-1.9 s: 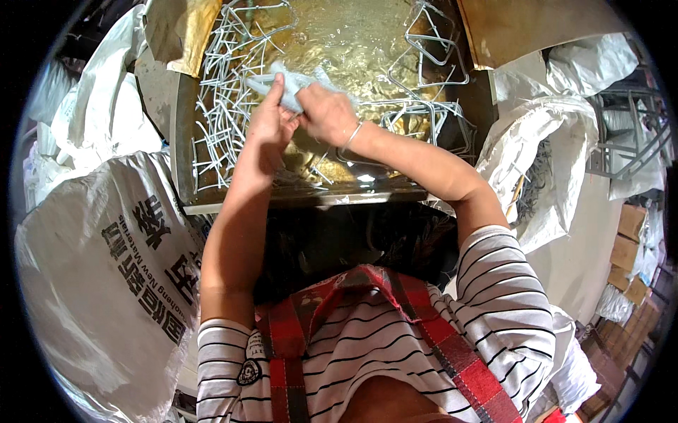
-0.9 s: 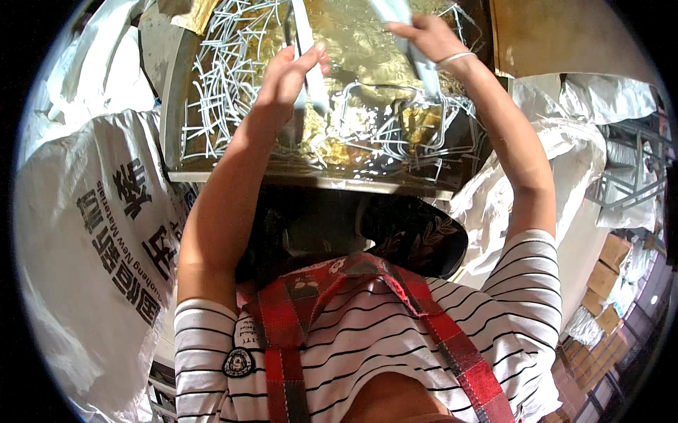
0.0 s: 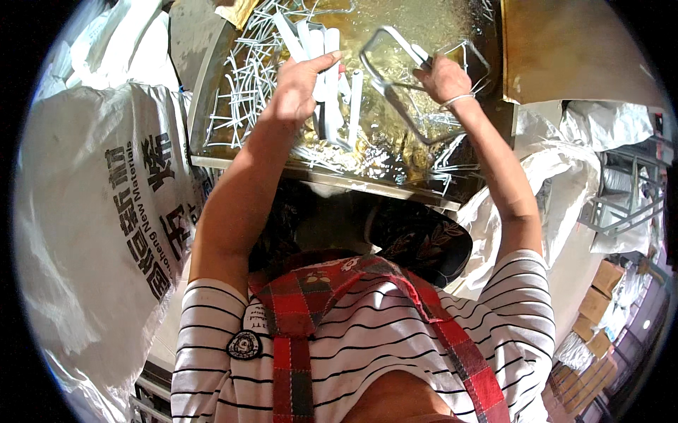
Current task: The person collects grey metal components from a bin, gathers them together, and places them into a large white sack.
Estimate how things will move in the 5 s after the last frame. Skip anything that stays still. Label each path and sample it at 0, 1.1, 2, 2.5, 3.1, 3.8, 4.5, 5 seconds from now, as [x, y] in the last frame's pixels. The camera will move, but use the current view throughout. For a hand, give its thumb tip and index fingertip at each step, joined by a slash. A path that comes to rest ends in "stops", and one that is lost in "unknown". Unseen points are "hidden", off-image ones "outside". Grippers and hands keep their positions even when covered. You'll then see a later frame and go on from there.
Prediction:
bundle of grey U-shaped handles: [323, 76] [315, 74] [357, 89] [385, 55] [406, 57] [371, 65] [400, 85] [382, 101]
left hand: [334, 54]/[336, 52] [337, 59]/[332, 55] [372, 60]/[372, 58] [333, 35]/[366, 48] [351, 48]/[356, 39] [287, 42]/[292, 42] [372, 61]/[379, 53] [394, 99]/[403, 86]
right hand: [414, 73]/[432, 70] [453, 123]/[454, 123] [395, 89]/[419, 65] [431, 92]/[427, 90] [459, 102]/[460, 88] [475, 111]/[476, 108] [454, 78]/[433, 41] [415, 48]/[425, 27]

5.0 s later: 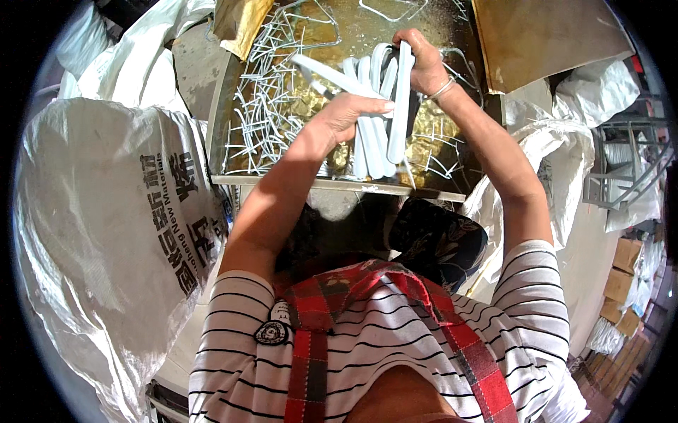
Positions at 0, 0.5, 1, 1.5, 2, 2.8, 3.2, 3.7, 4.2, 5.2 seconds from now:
bundle of grey U-shaped handles: [373, 108] [379, 109] [376, 126] [365, 108] [324, 81] [301, 67] [302, 67] [346, 89] [336, 104] [332, 92]
left hand: [383, 104]/[390, 93] [392, 100]/[402, 95] [393, 118]/[397, 115] [361, 76]/[370, 71] [317, 54]/[320, 48] [248, 50]/[255, 42] [246, 54]/[254, 42] [318, 81]/[330, 69] [345, 136]/[344, 130] [320, 133]/[319, 119]
right hand: [393, 58]/[398, 39] [391, 58]/[392, 38] [311, 60]/[292, 43] [346, 38]/[346, 29] [381, 131]/[372, 120] [348, 125]/[353, 134] [370, 144]/[371, 145] [366, 51]/[364, 62] [425, 94]/[426, 99] [365, 75]/[378, 84]

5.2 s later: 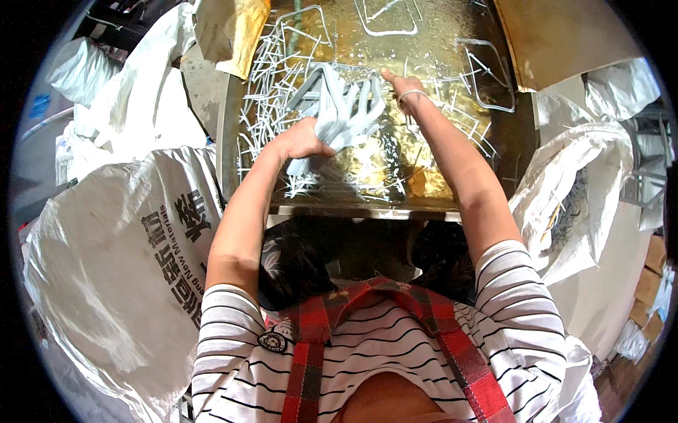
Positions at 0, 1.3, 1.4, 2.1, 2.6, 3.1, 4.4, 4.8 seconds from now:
bundle of grey U-shaped handles: [339, 108] [349, 95] [354, 108] [372, 81] [386, 84] [382, 96] [375, 98] [383, 118]
left hand: [330, 156]/[329, 139] [365, 128]/[363, 122] [366, 138]/[366, 135] [377, 129]/[375, 111] [393, 147]/[396, 105] [313, 78]/[324, 76] [303, 87]/[310, 87] [262, 87]/[277, 84]
right hand: [379, 79]/[395, 87] [480, 104]/[486, 93] [517, 138]/[522, 118] [463, 84]/[452, 103] [417, 78]/[407, 74] [479, 87]/[475, 78] [405, 105]/[407, 108] [409, 107]/[415, 107]

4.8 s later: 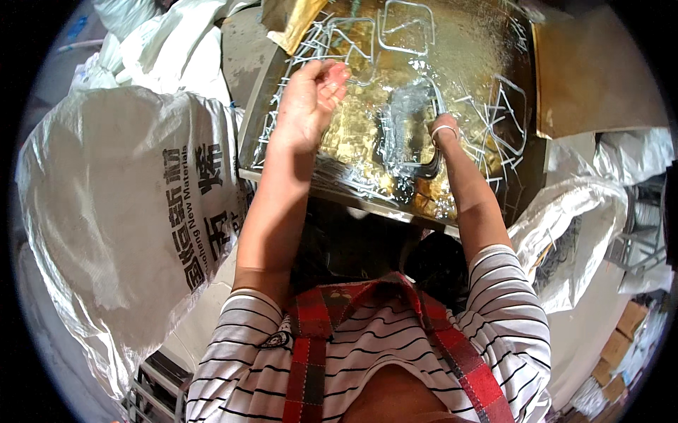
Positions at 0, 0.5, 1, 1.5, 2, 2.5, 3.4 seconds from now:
bundle of grey U-shaped handles: [409, 127] [461, 36] hidden [108, 222] [103, 252] [103, 252] hidden
large white woven sack with black lettering: [129, 211] [129, 211] [129, 211] [137, 197] [126, 189] stops
pile of thin grey scrap sprues: [288, 106] [288, 106] [288, 106] [288, 106] [288, 106] [288, 106] [301, 149]
left hand: [324, 61]/[337, 63] [376, 231]/[372, 191] [60, 300]/[58, 298] [52, 287]/[55, 278] unknown
right hand: [436, 123]/[441, 125] [481, 40]/[483, 47] unknown

